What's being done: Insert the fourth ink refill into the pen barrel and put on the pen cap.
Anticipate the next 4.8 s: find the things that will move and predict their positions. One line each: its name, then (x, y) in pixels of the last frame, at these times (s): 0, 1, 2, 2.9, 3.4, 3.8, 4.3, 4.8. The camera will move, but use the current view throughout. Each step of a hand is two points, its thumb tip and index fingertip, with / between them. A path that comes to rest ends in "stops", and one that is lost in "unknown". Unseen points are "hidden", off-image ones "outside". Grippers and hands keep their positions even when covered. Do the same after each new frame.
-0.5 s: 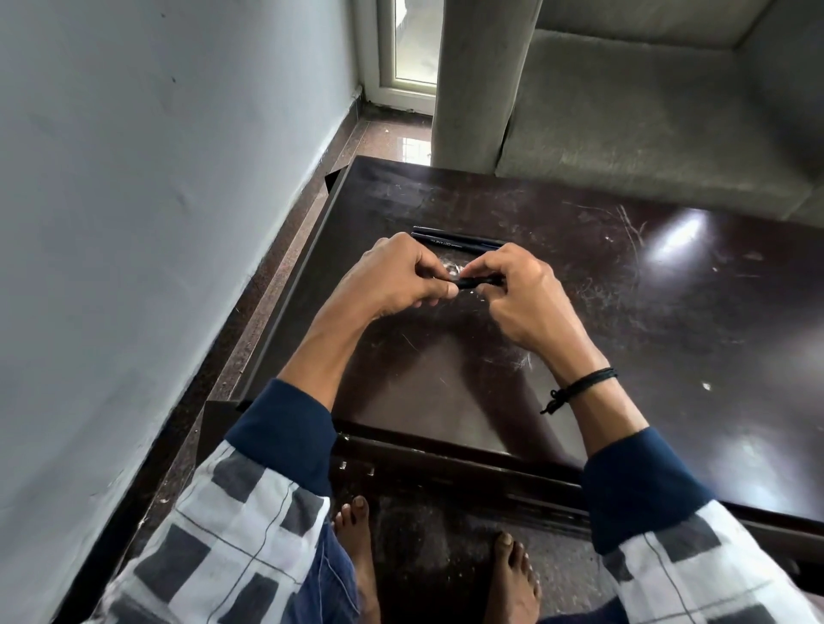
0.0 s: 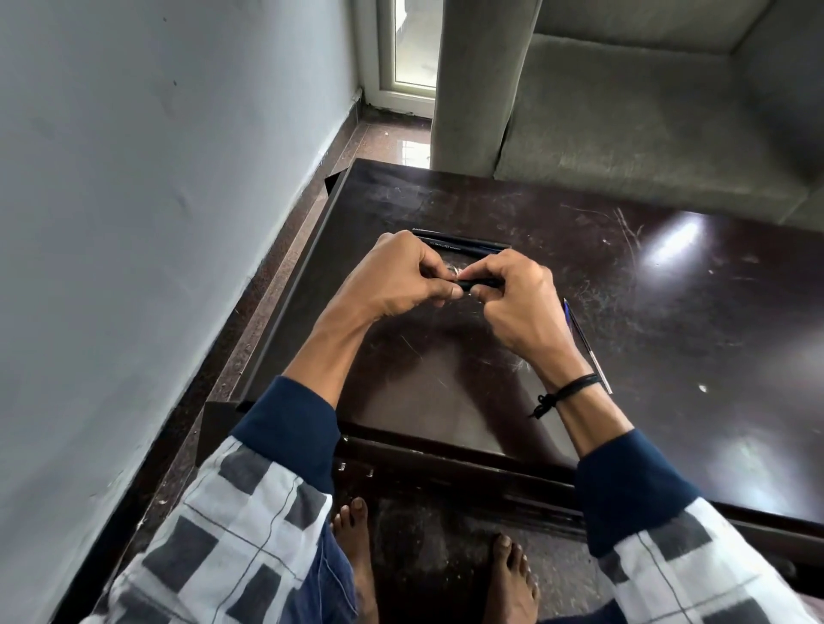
black pen: (466, 284) (459, 260) (457, 260) (454, 259) (528, 366) (535, 359) (516, 350) (512, 345)
bunch of black pens: (460, 243) (460, 243) (460, 243) (453, 247) (544, 366) (553, 358) (533, 351) (532, 348)
bunch of blue ink refills: (587, 345) hidden (383, 308) (366, 327) stops
left hand: (458, 294)/(453, 291) (415, 256)/(410, 239) (370, 244)/(370, 241) (382, 243)/(382, 236) (519, 351)/(520, 336) (532, 349)/(529, 324) (525, 345)/(522, 314) (520, 312)/(507, 294)
right hand: (482, 290)/(461, 275) (521, 262)/(507, 252) (381, 326)/(382, 316) (480, 258)/(464, 242) (563, 335)/(522, 338) (563, 326)/(558, 313) (546, 327)/(549, 311) (560, 301)/(555, 295)

